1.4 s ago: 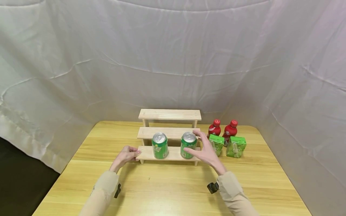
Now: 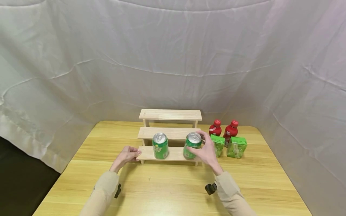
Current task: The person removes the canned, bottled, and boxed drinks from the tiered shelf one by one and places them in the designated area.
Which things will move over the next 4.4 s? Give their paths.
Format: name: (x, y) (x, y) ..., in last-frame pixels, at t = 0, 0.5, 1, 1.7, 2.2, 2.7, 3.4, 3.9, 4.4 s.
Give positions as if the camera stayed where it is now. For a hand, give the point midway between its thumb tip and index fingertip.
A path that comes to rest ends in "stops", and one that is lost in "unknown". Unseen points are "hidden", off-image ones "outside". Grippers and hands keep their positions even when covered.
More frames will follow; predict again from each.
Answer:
green soda can: (192, 146) (208, 146) (227, 149) (238, 156) stops
right hand: (193, 140) (210, 140) (228, 145) (241, 151) (242, 153) (242, 153) (241, 153) (240, 148) (223, 143)

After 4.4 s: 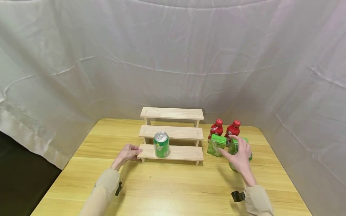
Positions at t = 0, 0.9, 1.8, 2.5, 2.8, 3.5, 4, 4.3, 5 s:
green soda can: (162, 145) (162, 145) (161, 144) (162, 144) (165, 144) (186, 143) (206, 145) (215, 147) (218, 155)
right hand: (225, 143) (179, 138) (161, 139) (161, 139) (164, 139) (187, 137) (208, 138) (217, 140) (220, 148)

